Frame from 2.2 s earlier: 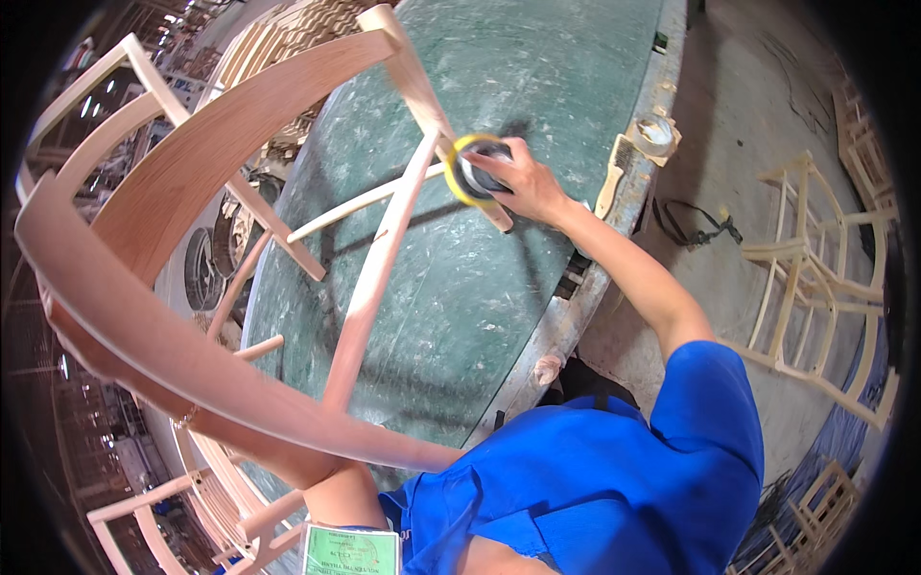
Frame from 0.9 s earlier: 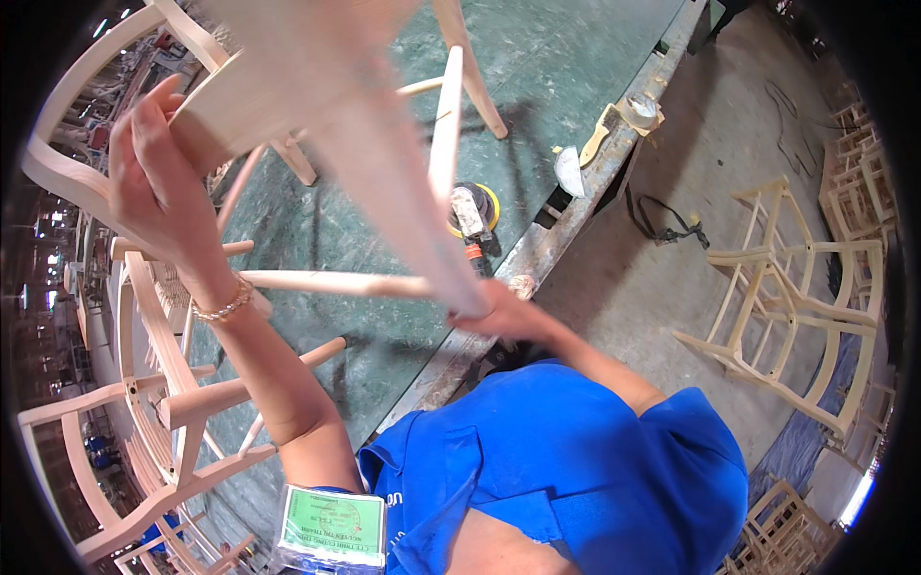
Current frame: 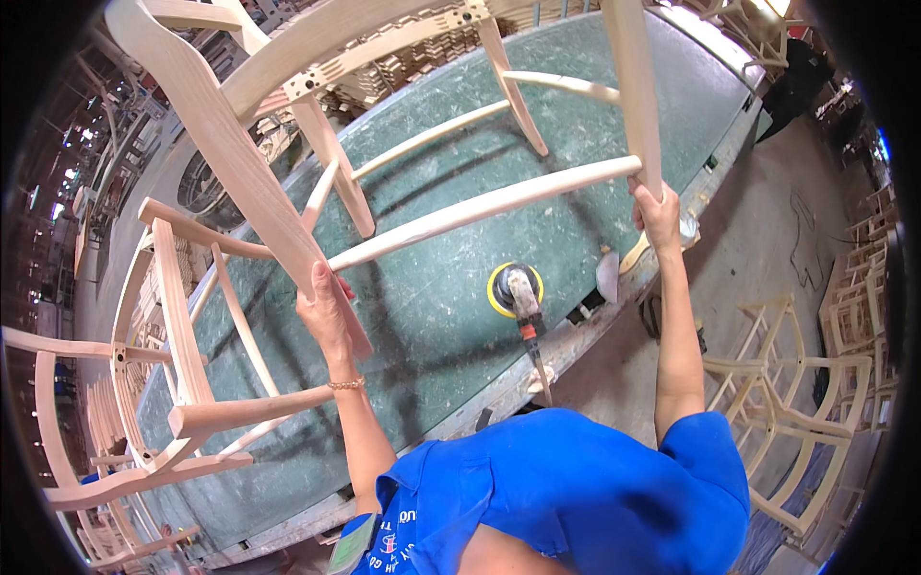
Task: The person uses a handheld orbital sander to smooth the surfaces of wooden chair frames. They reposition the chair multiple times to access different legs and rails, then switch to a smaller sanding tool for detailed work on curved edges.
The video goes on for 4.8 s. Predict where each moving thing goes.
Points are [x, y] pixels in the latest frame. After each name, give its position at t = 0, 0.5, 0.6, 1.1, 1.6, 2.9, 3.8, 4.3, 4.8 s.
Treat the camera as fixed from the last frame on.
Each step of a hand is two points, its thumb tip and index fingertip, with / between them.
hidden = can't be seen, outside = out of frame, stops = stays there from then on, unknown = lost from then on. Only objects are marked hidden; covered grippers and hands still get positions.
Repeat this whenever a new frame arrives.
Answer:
wooden chair frame: [403, 122] [402, 109] [401, 112] [422, 123] [431, 143] [425, 72] [449, 95] [498, 143] [541, 141]
left hand: [313, 265]/[329, 270] [288, 265]/[326, 260] [289, 267]/[328, 263] [301, 277]/[336, 273] [303, 277]/[340, 271] [307, 264]/[353, 265] [358, 352]/[359, 357] [335, 358]/[328, 363] [447, 262]/[447, 254]
right hand: [630, 181]/[630, 186] [625, 171]/[636, 176] [624, 176]/[638, 182] [630, 204]/[648, 209] [637, 211]/[651, 217] [658, 211]/[670, 220] [451, 381]/[457, 371] [561, 377]/[572, 351] [586, 364]/[591, 357]

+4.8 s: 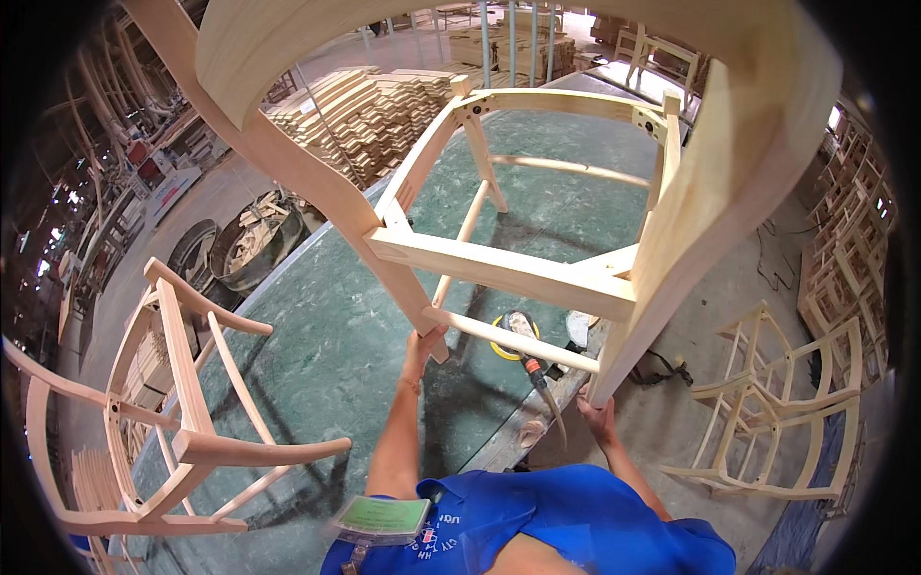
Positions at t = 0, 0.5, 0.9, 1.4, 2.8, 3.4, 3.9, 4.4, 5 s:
wooden chair frame: [518, 216] [438, 198] [399, 187] [413, 166] [422, 252] [362, 395] [429, 143] [441, 142] [445, 150]
small crumpled whitish sanding cloth: [532, 430] [532, 430] [532, 430] [532, 430] [532, 430] [521, 445] [641, 315] [639, 103] [601, 72]
left hand: [448, 327]/[447, 322] [388, 416]/[384, 415] [357, 393]/[363, 392] [338, 365]/[339, 368] [347, 359]/[353, 372] [363, 365]/[366, 359] [392, 398]/[393, 390] [409, 422]/[402, 411] [414, 426]/[407, 413]
right hand: [582, 402]/[585, 395] [605, 368]/[593, 374] [622, 264]/[596, 278] [620, 226]/[588, 246] [621, 245]/[601, 254] [523, 438]/[527, 418] [631, 307]/[627, 289] [616, 98]/[617, 94] [594, 72]/[609, 67]

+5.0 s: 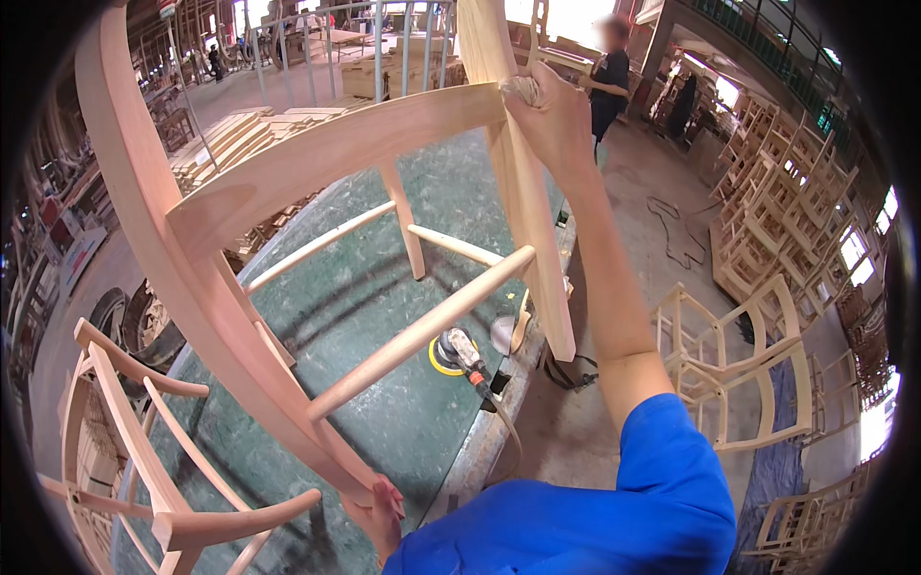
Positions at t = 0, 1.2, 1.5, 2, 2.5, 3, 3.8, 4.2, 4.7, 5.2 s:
wooden chair frame: [345, 187] [329, 169] [325, 169] [326, 160] [319, 155] [336, 159] [330, 167] [330, 169] [346, 157] [296, 152]
small crumpled whitish sanding cloth: [520, 91] [490, 137] [494, 157] [479, 118] [458, 143] [200, 140] [188, 133] [220, 119] [197, 148] [437, 408]
left hand: [375, 482]/[361, 469] [364, 474]/[351, 462] [360, 469]/[352, 462] [358, 465]/[347, 455] [347, 452]/[339, 445] [353, 447]/[347, 443] [360, 445]/[353, 440] [359, 444]/[353, 438] [359, 437]/[353, 436] [344, 422]/[339, 421]
right hand: [502, 90]/[516, 83] [475, 167]/[487, 98] [482, 174]/[493, 104] [467, 144]/[479, 80] [417, 149]/[412, 141] [188, 154]/[196, 161] [188, 146]/[189, 144] [191, 135]/[199, 128] [176, 158]/[190, 145] [440, 401]/[437, 402]

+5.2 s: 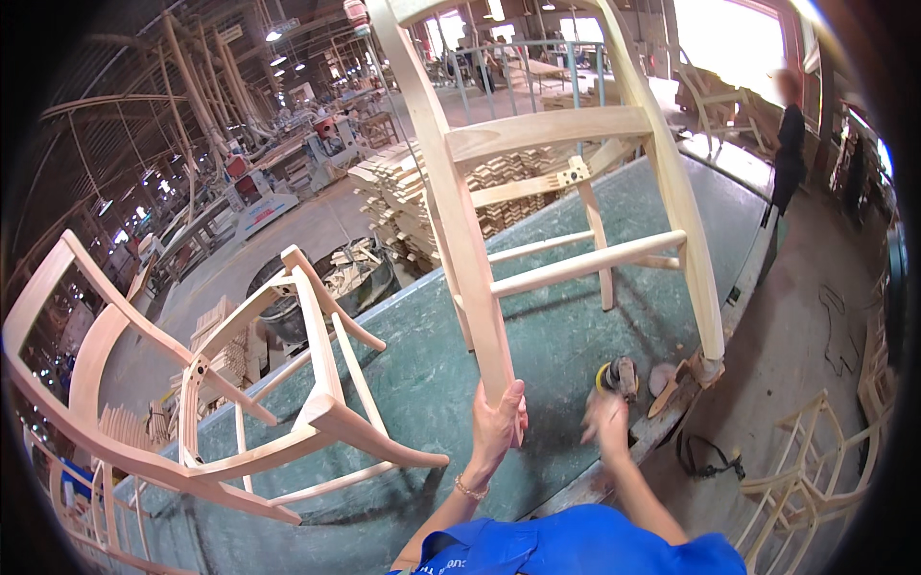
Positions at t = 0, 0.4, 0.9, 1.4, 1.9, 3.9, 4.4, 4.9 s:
wooden chair frame: [547, 172] [560, 154] [557, 163] [566, 215] [604, 260] [589, 245] [682, 318] [789, 268]
small crumpled whitish sanding cloth: [594, 410] [524, 501] [499, 503] stops
left hand: [526, 379]/[518, 382] [532, 370]/[526, 373] [504, 384]/[496, 367] [484, 402]/[492, 392] [509, 223]/[510, 232] [576, 279]/[538, 286] [567, 371]/[538, 364] [786, 416]/[788, 347]
right hand: [599, 407]/[595, 408] [512, 502]/[515, 507] [558, 437]/[543, 434] [557, 435]/[570, 396] [726, 419]/[739, 399] unknown

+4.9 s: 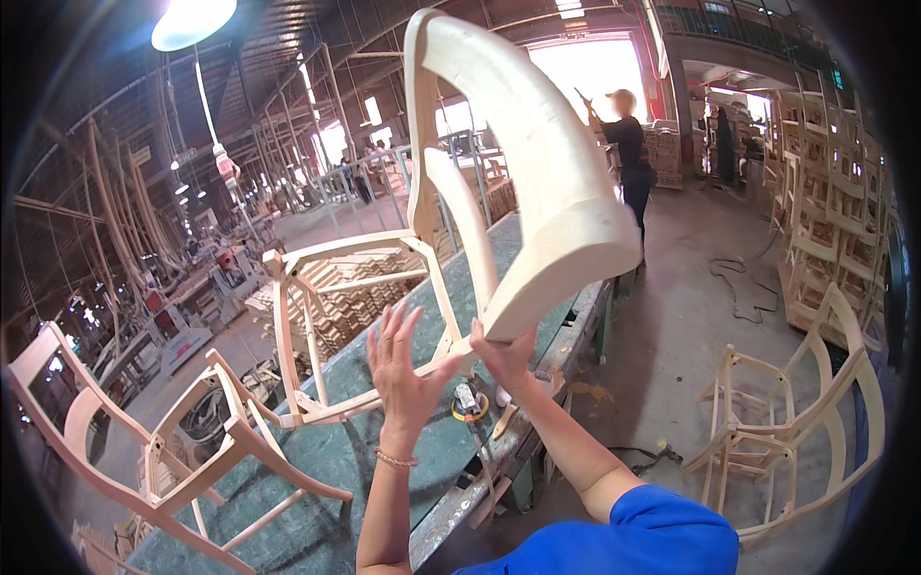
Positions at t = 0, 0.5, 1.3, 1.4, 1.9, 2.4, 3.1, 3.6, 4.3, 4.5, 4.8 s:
wooden chair frame: [432, 273] [403, 262] [433, 261] [435, 260] [439, 271] [438, 262] [414, 278] [421, 281] [476, 285] [481, 269] [471, 273]
left hand: [464, 358]/[418, 315] [622, 316]/[515, 246] [652, 345]/[624, 320] [656, 332]/[625, 302] [640, 343]/[626, 285] [620, 295]/[593, 216] [602, 245]/[565, 181] [300, 406]/[303, 401] [366, 363]/[373, 357] [410, 320]/[395, 326] [408, 318]/[388, 322]
right hand: [476, 327]/[508, 302] [458, 343]/[495, 310] [523, 367]/[544, 342] [539, 368]/[556, 341] [543, 367]/[551, 339] [531, 342]/[534, 312] [500, 300]/[507, 282] [491, 267]/[482, 262] [569, 198]/[570, 194] [528, 183]/[536, 180] [492, 190]/[504, 182]

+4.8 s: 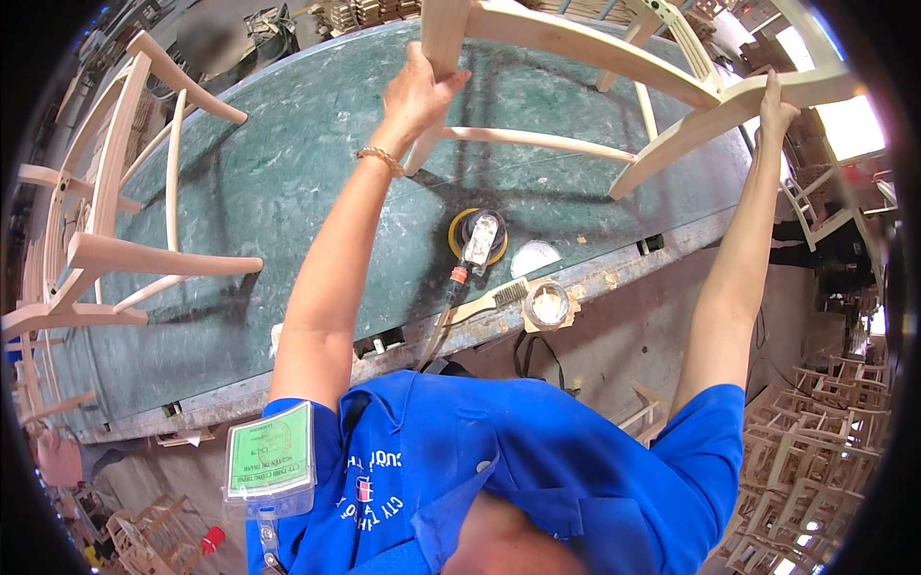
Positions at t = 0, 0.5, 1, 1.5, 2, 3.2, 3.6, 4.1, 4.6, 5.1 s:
orbital sander with yellow pad: [479, 237] [484, 238] [432, 267] [317, 337] [288, 365] [328, 415] [329, 413] [264, 408] [227, 370] [202, 356]
left hand: [471, 72]/[430, 52] [462, 274]/[438, 243] [450, 339]/[454, 327] [297, 348]/[305, 355] [260, 340]/[266, 343] [291, 404]/[298, 403] [287, 410]/[298, 406] [208, 405]/[250, 382] [177, 352]/[198, 346] [188, 362]/[189, 330]
right hand: [771, 64]/[784, 75] [493, 231]/[516, 211] [435, 276]/[456, 229] [322, 351]/[323, 300] [296, 390]/[294, 345] [348, 395]/[337, 394] [346, 392]/[333, 394] [272, 391]/[273, 369] [226, 354]/[237, 339] [205, 343]/[218, 323]

